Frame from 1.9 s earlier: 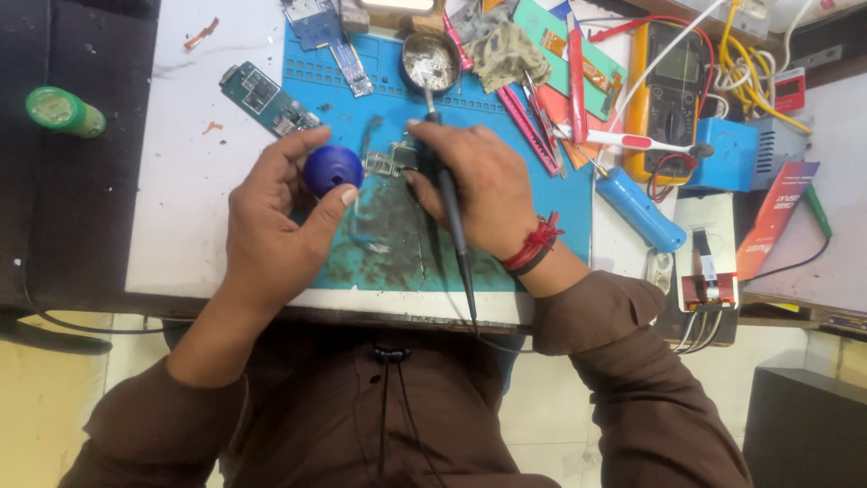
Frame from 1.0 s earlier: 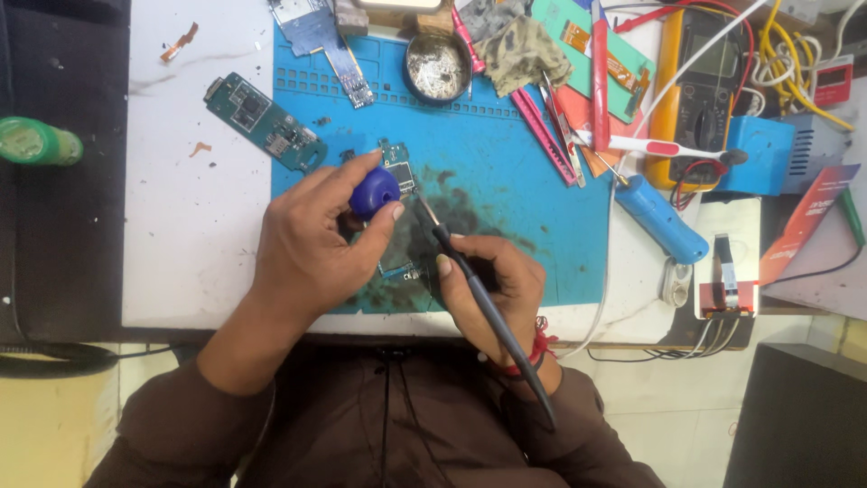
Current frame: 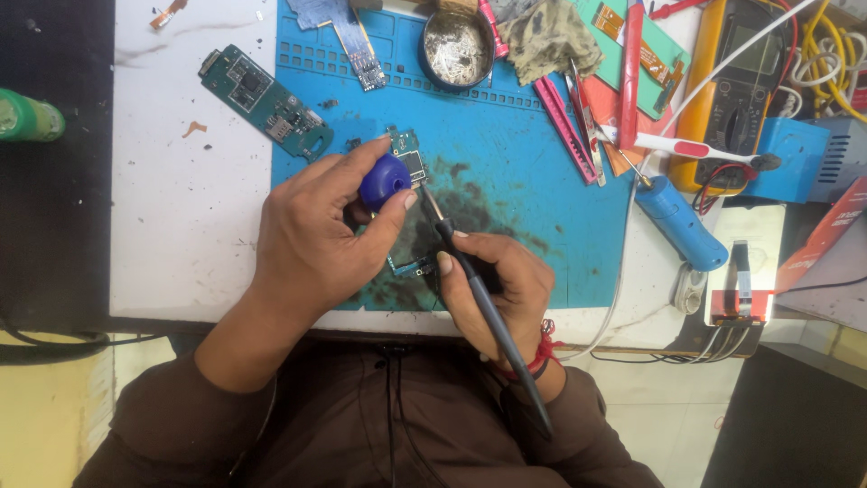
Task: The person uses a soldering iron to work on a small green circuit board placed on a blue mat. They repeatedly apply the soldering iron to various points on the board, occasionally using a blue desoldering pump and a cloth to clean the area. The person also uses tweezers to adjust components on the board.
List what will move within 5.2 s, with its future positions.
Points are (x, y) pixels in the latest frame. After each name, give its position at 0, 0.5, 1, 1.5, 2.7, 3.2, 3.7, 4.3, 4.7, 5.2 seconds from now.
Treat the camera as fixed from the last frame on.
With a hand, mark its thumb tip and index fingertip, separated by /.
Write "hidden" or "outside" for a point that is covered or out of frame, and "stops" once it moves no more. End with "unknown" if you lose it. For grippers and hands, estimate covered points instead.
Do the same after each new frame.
round dark blue plastic tool: (385, 183) (389, 192) (383, 201) stops
left hand: (407, 199)/(390, 139) (413, 205)/(391, 164) (410, 242)/(392, 156) (415, 243)/(393, 156) unknown

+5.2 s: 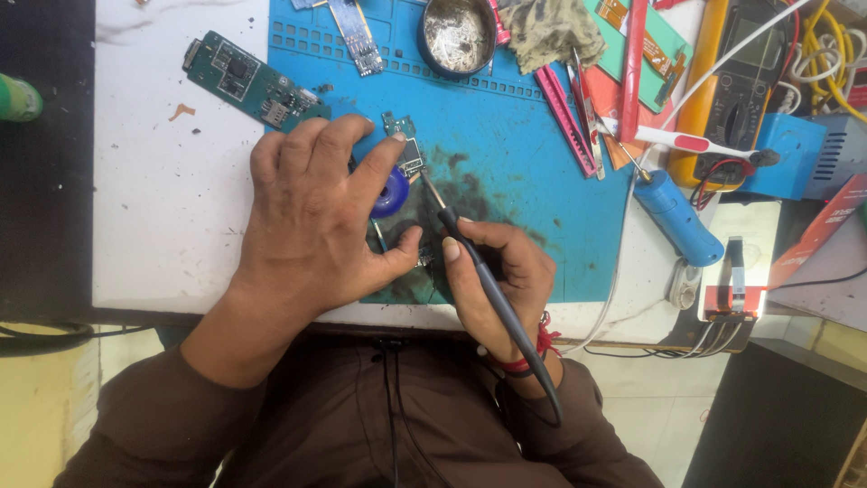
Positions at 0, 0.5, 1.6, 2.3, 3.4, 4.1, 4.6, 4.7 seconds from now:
grey-handled soldering iron: (485, 277) (487, 278) (484, 277) (484, 277) (483, 276) (481, 279) (505, 278) (505, 277)
right hand: (454, 244)/(464, 226) (455, 244)/(465, 227) (452, 241)/(461, 223) (453, 242)/(462, 223) (452, 243)/(462, 223) (451, 247)/(460, 228) (473, 243)/(483, 224) (473, 242)/(483, 223)

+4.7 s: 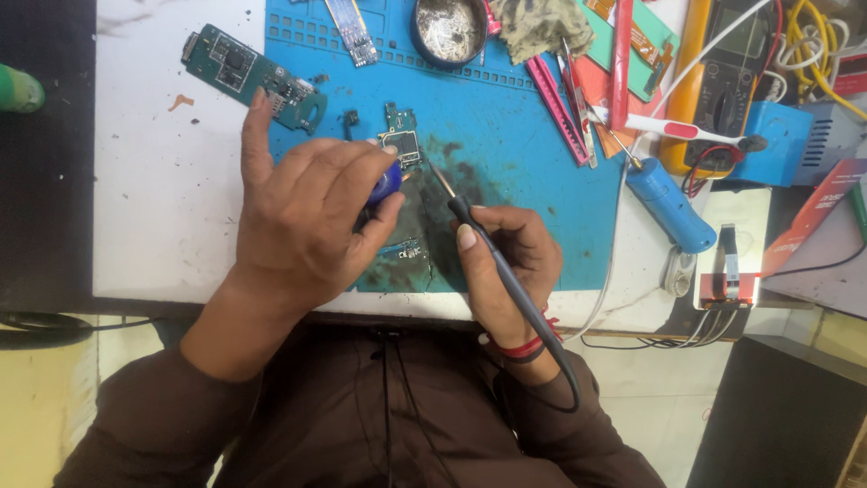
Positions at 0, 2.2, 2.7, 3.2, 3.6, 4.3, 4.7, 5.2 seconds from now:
round dark blue plastic tool: (383, 180) (236, 140) stops
small green circuit board with L-shaped arm: (402, 150) (402, 150) (402, 150) (393, 136) (391, 141) stops
stained beige cloth: (543, 26) (543, 26) (543, 26) outside (462, 178) (393, 151) (396, 148) (416, 145)
left hand: (397, 194)/(384, 154) (104, 368)/outside (366, 321)/(360, 304) (380, 173)/(382, 138) (377, 177)/(380, 145) (373, 178)/(377, 144) (374, 176)/(377, 145) (377, 183)/(380, 145)

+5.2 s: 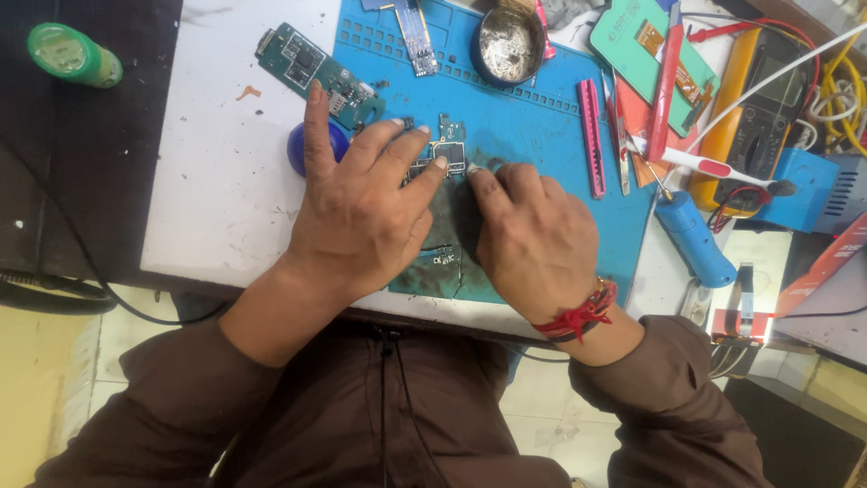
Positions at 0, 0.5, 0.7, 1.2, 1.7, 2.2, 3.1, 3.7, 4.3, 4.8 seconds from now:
stained beige cloth: (474, 171) (455, 174) (455, 174) (459, 172) (464, 171) (455, 170) (456, 172) (467, 169) (488, 171) (454, 164)
right hand: (493, 213)/(474, 171) (467, 201)/(454, 177) (468, 207)/(449, 177) (471, 212)/(452, 177) (469, 196)/(466, 179) (461, 197)/(453, 176) (474, 213)/(453, 173) (481, 206)/(468, 173) (490, 172)/(496, 167) (462, 172)/(455, 148)

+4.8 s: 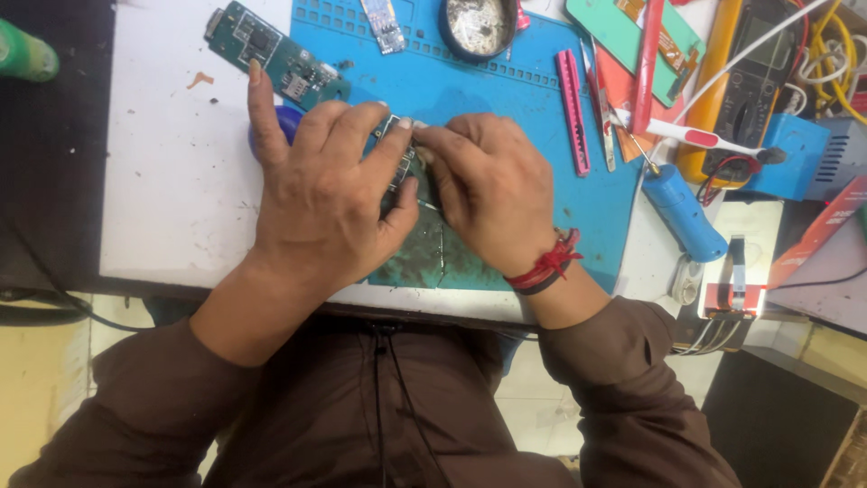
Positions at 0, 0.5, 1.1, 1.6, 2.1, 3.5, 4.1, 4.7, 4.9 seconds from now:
grey-handled soldering iron: hidden hidden hidden hidden hidden (560, 215) (570, 200) (543, 212) (557, 188)
small green circuit board with L-shaped arm: (401, 157) (397, 154) (395, 154) (395, 158) (396, 171) (396, 139) (390, 146) (390, 154) (391, 154)
stained beige cloth: (423, 144) (416, 154) (419, 142) (499, 115) (527, 121) (536, 86) stops
left hand: (406, 183)/(394, 135) (407, 183)/(395, 135) (406, 182)/(396, 133) (395, 181)/(400, 127) (1, 73)/outside (389, 163)/(387, 144) (382, 117)/(395, 73) (390, 129)/(386, 86) (397, 123)/(395, 87)
right hand: (433, 152)/(422, 127) (442, 170)/(413, 144) (438, 170)/(415, 145) (516, 119)/(521, 102) (527, 122)/(549, 142) (512, 155)/(501, 124) (498, 155)/(504, 145) (484, 181)/(503, 169) (504, 161)/(516, 152)

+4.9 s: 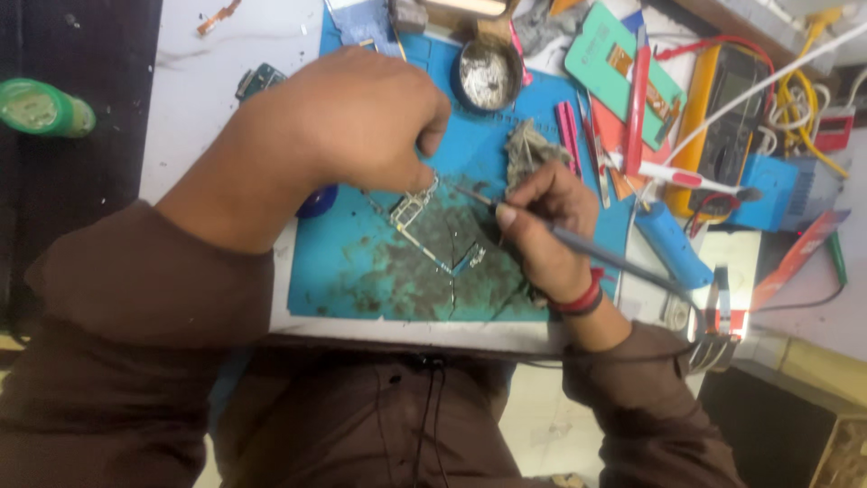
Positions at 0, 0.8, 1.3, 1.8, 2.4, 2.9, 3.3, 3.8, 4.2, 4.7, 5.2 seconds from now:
grey-handled soldering iron: (558, 236) (559, 252) (553, 254) (548, 253) (545, 256) (538, 268) stops
right hand: (510, 210)/(521, 202) (500, 231)/(514, 222) (493, 229)/(508, 221) (488, 228)/(505, 218) (484, 230)/(501, 220) (479, 238)/(495, 223) stops

